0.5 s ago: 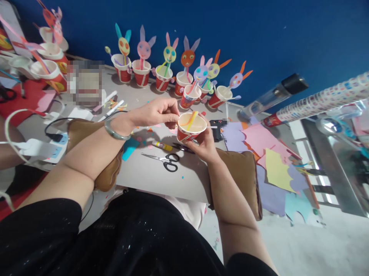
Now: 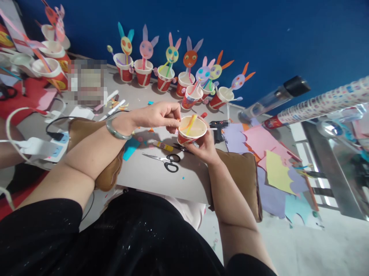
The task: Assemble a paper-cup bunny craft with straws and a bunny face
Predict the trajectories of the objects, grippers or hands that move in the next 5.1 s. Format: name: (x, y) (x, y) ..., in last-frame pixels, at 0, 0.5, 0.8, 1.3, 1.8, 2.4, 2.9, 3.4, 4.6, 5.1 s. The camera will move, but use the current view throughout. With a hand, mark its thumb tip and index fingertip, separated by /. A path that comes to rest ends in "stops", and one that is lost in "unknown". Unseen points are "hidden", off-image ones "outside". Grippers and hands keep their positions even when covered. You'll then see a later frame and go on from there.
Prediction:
red paper cup with straws: (191, 131) (196, 128) (195, 128) (196, 127) (186, 133) (182, 135) (182, 137) (182, 138) (180, 140) (180, 141)
left hand: (185, 129)/(178, 121) (187, 130)/(180, 121) (189, 121)/(180, 120) (186, 114)/(182, 119) (189, 122)/(191, 117) (179, 125)/(185, 126) (177, 129)/(179, 131) (177, 129)/(174, 132) (176, 131)/(172, 137) (174, 134)/(170, 139)
right hand: (182, 144)/(192, 116) (186, 142)/(198, 112) (185, 141)/(198, 111) (184, 139)/(200, 110) (179, 146)/(183, 127) (178, 147)/(179, 133) (177, 148)/(179, 128) (177, 147)/(179, 127) (178, 149)/(178, 131) (178, 149)/(179, 136)

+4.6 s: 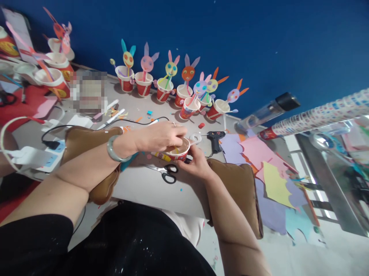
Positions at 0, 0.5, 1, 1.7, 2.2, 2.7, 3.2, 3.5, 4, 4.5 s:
red paper cup with straws: (178, 150) (178, 151) (176, 152) (179, 151) (188, 139) (188, 137) (184, 134) (183, 134) (183, 133) (177, 127)
left hand: (174, 141)/(170, 147) (172, 145)/(167, 150) (170, 146)/(171, 149) (176, 142)/(182, 148) (166, 99)/(178, 99) (192, 148)/(190, 136) (185, 147)/(183, 137) (185, 145)/(184, 137) (186, 148)/(184, 137) (182, 131)/(179, 128)
right hand: (176, 159)/(176, 141) (176, 160)/(177, 146) (175, 160)/(175, 143) (177, 160)/(177, 146) (182, 150)/(187, 139) (179, 148)/(186, 135) (178, 146)/(183, 134) (174, 150)/(183, 135) (173, 150)/(182, 135) (187, 140)/(190, 129)

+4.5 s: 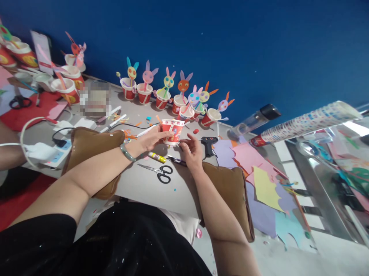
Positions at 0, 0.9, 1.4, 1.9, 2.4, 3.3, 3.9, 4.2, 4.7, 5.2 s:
red paper cup with straws: (172, 130) (174, 131) (178, 138) (178, 140) (181, 152) (181, 157) (182, 157) (183, 158) (180, 161) (171, 153)
left hand: (176, 134)/(175, 132) (177, 141)/(175, 130) (179, 151)/(179, 141) (181, 153)/(180, 143) (179, 167)/(185, 154) (187, 162)/(179, 156) (186, 173)/(183, 158) (181, 169)/(187, 150) (175, 153)/(188, 146) (177, 149)/(176, 145)
right hand: (181, 143)/(185, 134) (182, 143)/(183, 140) (192, 140)/(190, 140) (193, 140)/(190, 140) (185, 147)/(188, 143) (184, 150)/(185, 152) (184, 149)/(186, 151) (185, 149)/(187, 151) (186, 150)/(188, 152) (176, 143)/(178, 145)

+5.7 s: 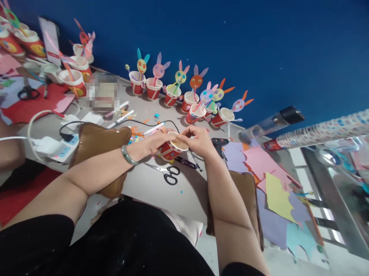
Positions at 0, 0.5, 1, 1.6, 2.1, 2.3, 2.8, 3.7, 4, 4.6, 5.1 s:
red paper cup with straws: (174, 146) (182, 144) (182, 145) (177, 132) (166, 119) (166, 119) (171, 123) (180, 140) stops
yellow glue stick: (169, 158) (169, 158) (169, 158) (169, 158) (169, 158) (169, 158) (167, 154) (201, 136) (193, 135) stops
left hand: (183, 140)/(175, 139) (186, 160)/(183, 142) (187, 152)/(183, 148) (180, 142)/(180, 130) (173, 125)/(168, 118) (173, 126)/(169, 118) (175, 130)/(172, 124) (186, 152)/(185, 143) (187, 152)/(184, 142) stops
right hand: (176, 136)/(181, 138) (184, 135)/(187, 137) (185, 136)/(188, 138) (203, 123)/(204, 125) (211, 132)/(214, 132) (195, 142)/(198, 140) (166, 157)/(168, 155) (195, 138)/(193, 134) (190, 139)/(191, 136) (188, 137)/(187, 137) (192, 139)/(189, 138)

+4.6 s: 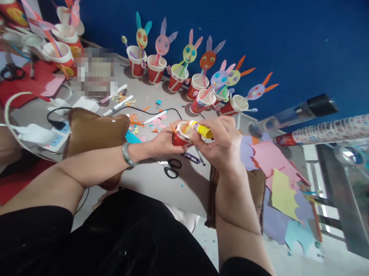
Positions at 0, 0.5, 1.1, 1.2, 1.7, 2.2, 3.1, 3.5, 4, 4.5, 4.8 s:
red paper cup with straws: (183, 134) (183, 131) (183, 135) (183, 135) (183, 136) (188, 141) (184, 134) (184, 134) (184, 133) (183, 135) (185, 138)
left hand: (188, 146)/(186, 139) (189, 147)/(187, 137) (191, 151)/(185, 141) (191, 151)/(189, 140) (189, 150)/(188, 140) (189, 154)/(196, 136) (189, 151)/(193, 132) (188, 150)/(193, 129) (189, 149)/(192, 129) (186, 147)/(192, 132) (186, 151)/(192, 141)
right hand: (194, 129)/(192, 129) (197, 132)/(195, 130) (196, 128)/(195, 129) (198, 125)/(197, 127) (195, 133)/(198, 136) (200, 126)/(203, 128) (198, 127)/(201, 130) (198, 132)/(201, 133) (199, 126)/(201, 127) (193, 131)/(197, 133) (194, 127)/(198, 128)

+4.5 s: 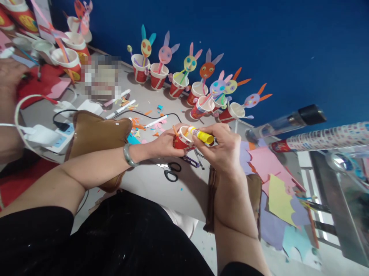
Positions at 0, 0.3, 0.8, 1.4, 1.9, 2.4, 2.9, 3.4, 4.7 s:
red paper cup with straws: (183, 139) (185, 142) (183, 138) (185, 138) (184, 138) (186, 137) (185, 136) (187, 136) (166, 110)
yellow glue stick: (201, 135) (203, 132) (201, 136) (212, 129) (203, 135) (217, 130) (210, 129) (217, 127) (172, 146)
left hand: (186, 151)/(192, 137) (186, 155)/(192, 146) (186, 151)/(192, 133) (189, 152)/(193, 133) (185, 151)/(194, 135) (189, 152)/(195, 132) (190, 151)/(194, 133) (191, 154)/(194, 134) (175, 115)/(169, 116)
right hand: (194, 136)/(197, 137) (194, 131)/(198, 133) (194, 137)/(197, 138) (204, 128)/(208, 127) (194, 136)/(197, 136) (207, 127)/(211, 128) (202, 130)/(207, 129) (207, 127)/(212, 125) (172, 150)/(171, 146)

